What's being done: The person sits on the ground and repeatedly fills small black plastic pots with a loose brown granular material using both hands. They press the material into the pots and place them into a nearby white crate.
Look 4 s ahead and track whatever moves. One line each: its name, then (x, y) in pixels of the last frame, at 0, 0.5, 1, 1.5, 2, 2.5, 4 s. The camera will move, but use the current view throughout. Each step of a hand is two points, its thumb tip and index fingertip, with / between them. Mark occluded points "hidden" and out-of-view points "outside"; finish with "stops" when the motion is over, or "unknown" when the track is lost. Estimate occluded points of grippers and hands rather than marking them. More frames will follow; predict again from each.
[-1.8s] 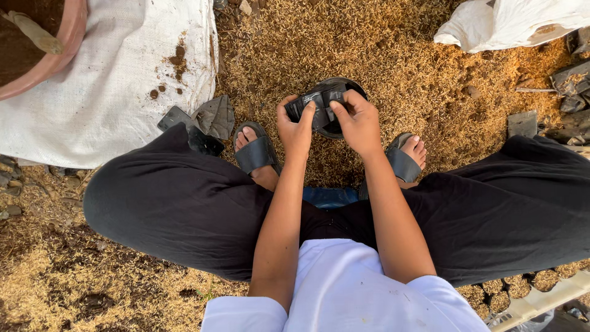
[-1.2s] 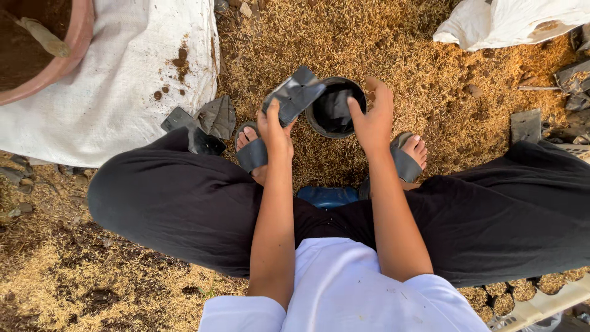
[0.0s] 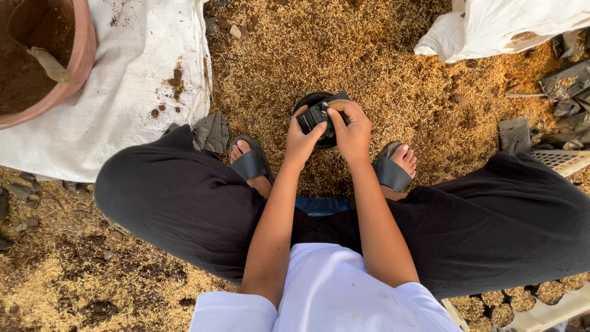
stack of folded black plastic bags: (318, 113) (315, 112) (281, 103) (313, 108) (321, 110) (319, 110) (306, 105)
folded black plastic bag: (337, 105) (336, 111) (390, 91) hidden hidden hidden hidden
left hand: (323, 123)/(307, 105) (326, 123)/(302, 102) (281, 107)/(272, 104) (309, 109)/(296, 97) (323, 115)/(311, 101) (331, 121)/(305, 106) (282, 112)/(283, 105)
right hand: (330, 109)/(330, 108) (334, 102)/(336, 109) (396, 89)/(387, 90) (324, 118)/(337, 96) (332, 112)/(337, 110) (329, 110)/(335, 112) (299, 126)/(308, 118)

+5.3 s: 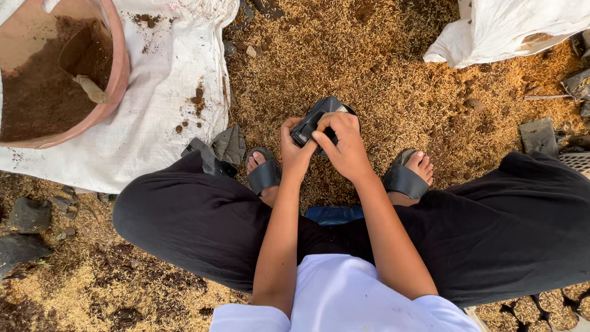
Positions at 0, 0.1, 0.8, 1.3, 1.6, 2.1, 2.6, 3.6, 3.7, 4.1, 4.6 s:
stack of folded black plastic bags: (316, 120) (314, 119) (298, 121) (321, 121) (321, 120) (321, 121) (320, 119) (322, 122) (321, 123) (319, 123) (316, 126)
folded black plastic bag: (332, 114) (331, 115) (338, 133) hidden hidden hidden hidden hidden hidden hidden hidden
left hand: (318, 134)/(301, 120) (319, 132)/(298, 119) (293, 129)/(273, 125) (295, 128)/(300, 117) (311, 132)/(304, 116) (319, 133)/(305, 117) (314, 132)/(304, 116) (321, 131)/(308, 117) stops
right hand: (315, 137)/(322, 128) (312, 143)/(322, 128) (353, 114)/(369, 103) (311, 150)/(327, 110) (324, 138)/(330, 116) (334, 127)/(333, 123) (320, 140)/(327, 126) (329, 130)/(337, 119) (329, 132)/(335, 115) (329, 132)/(334, 112) (328, 132)/(341, 117)

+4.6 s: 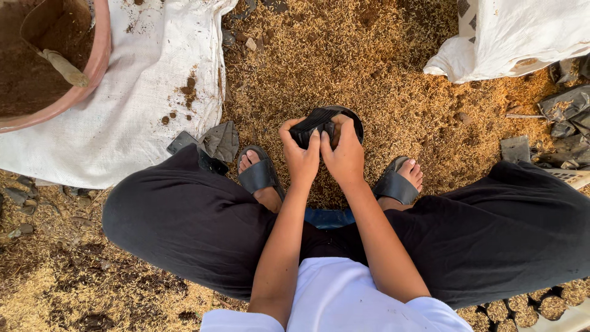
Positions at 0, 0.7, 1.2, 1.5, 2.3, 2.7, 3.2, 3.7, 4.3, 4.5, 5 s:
stack of folded black plastic bags: (312, 126) (300, 125) (294, 123) (288, 123) (305, 123) (307, 125) (305, 128) (307, 125) (306, 122) (279, 118) (316, 120)
folded black plastic bag: (328, 127) (322, 123) (333, 119) (373, 109) hidden hidden hidden hidden hidden hidden hidden
folded black plastic bag: hidden hidden hidden hidden hidden hidden (314, 126) (317, 121) (326, 121) (380, 104) hidden
left hand: (316, 130)/(300, 119) (302, 130)/(285, 119) (290, 126)/(271, 119) (276, 129)/(260, 125) (299, 126)/(295, 122) (289, 125)/(293, 119) (300, 130)/(293, 121) (304, 133)/(292, 123) (314, 132)/(294, 121) (277, 125)/(260, 120) (281, 121)/(294, 115)
right hand: (324, 133)/(337, 120) (314, 135)/(332, 124) (338, 118)/(339, 119) (379, 109)/(380, 111) (309, 141)/(317, 129) (311, 143)/(319, 132) (320, 129)/(323, 128) (317, 130)/(320, 129) (325, 130)/(330, 129) (383, 108)/(384, 110) (305, 152)/(312, 120)

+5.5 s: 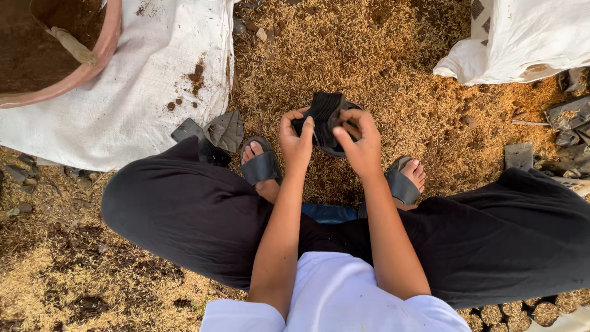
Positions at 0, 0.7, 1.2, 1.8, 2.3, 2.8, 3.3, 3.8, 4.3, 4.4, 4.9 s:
stack of folded black plastic bags: (320, 115) (332, 114) (334, 120) (311, 114) (332, 121) (331, 117) (329, 116) (293, 109) (325, 115) stops
folded black plastic bag: hidden hidden hidden hidden hidden (344, 119) (349, 119) (356, 124) hidden hidden hidden
left hand: (309, 120)/(304, 118) (323, 122)/(315, 107) (337, 130)/(322, 113) (290, 115)/(285, 108) (309, 122)/(316, 113) (322, 126)/(315, 112) (336, 130)/(317, 113) (282, 116)/(271, 111) (311, 120)/(304, 112) (313, 121)/(305, 111) (321, 126)/(307, 112)
right hand: (336, 126)/(343, 113) (342, 127)/(342, 127) (345, 120)/(355, 121) (352, 120)/(369, 110) (330, 125)/(336, 118) (338, 123)/(341, 121) (339, 123)/(348, 120) (367, 119)/(368, 126) (325, 133)/(336, 121) (330, 131)/(337, 120) (337, 125)/(338, 124)

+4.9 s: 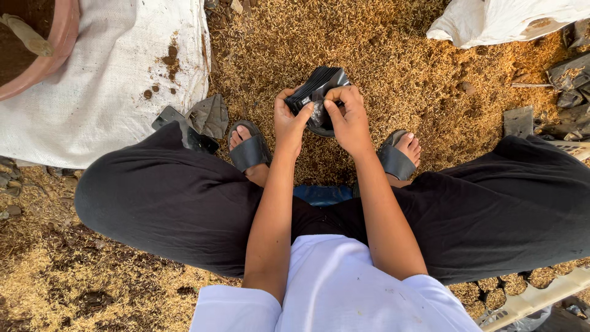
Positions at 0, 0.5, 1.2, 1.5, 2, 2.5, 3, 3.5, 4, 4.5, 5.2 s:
stack of folded black plastic bags: (315, 91) (313, 89) (308, 84) (309, 86) (312, 90) (303, 105) (293, 105) (294, 97) (285, 96) (279, 97) (271, 98)
left hand: (310, 104)/(295, 89) (307, 103)/(292, 89) (314, 101)/(292, 87) (307, 100)/(288, 89) (308, 100)/(291, 89) (304, 101)/(287, 92) (291, 101)/(275, 91) (308, 110)/(273, 71) (303, 108)/(273, 74) (296, 107)/(265, 79) (282, 104)/(252, 80)
right hand: (326, 102)/(328, 101) (310, 117)/(328, 92) (323, 102)/(330, 97) (327, 96)/(330, 97) (326, 103)/(333, 97) (323, 110)/(328, 104) (313, 117)/(314, 106) (325, 107)/(324, 100) (308, 111)/(315, 97) (303, 107)/(305, 98) (300, 102)/(304, 96)

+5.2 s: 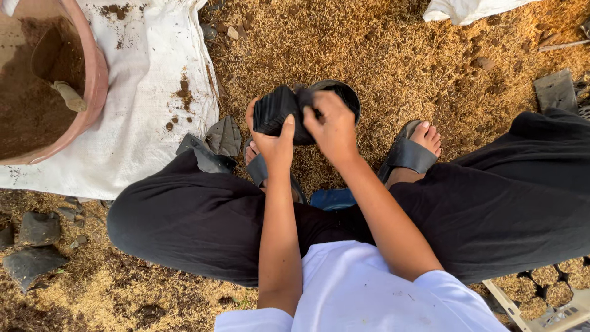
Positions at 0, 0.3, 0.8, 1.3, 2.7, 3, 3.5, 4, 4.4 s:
stack of folded black plastic bags: (277, 112) (277, 110) (277, 111) (270, 112) (309, 107) (333, 117) (383, 111) (368, 107) (369, 105)
folded black plastic bag: (306, 100) (305, 107) (301, 99) (348, 85) (340, 97) hidden hidden hidden hidden
left hand: (290, 115)/(258, 97) (286, 114)/(252, 99) (285, 114)/(252, 102) (272, 110)/(245, 103) (328, 119)/(296, 95) (344, 131)/(320, 105) (390, 118)/(359, 91) (377, 110)/(350, 103) (372, 107)/(351, 102)
right hand: (305, 110)/(308, 104) (302, 115)/(308, 100) (308, 110)/(312, 104) (344, 98)/(347, 89) (358, 104)/(353, 105) (354, 114)/(356, 118) (406, 105)/(412, 107) (379, 107)/(385, 101) (378, 106)/(379, 93)

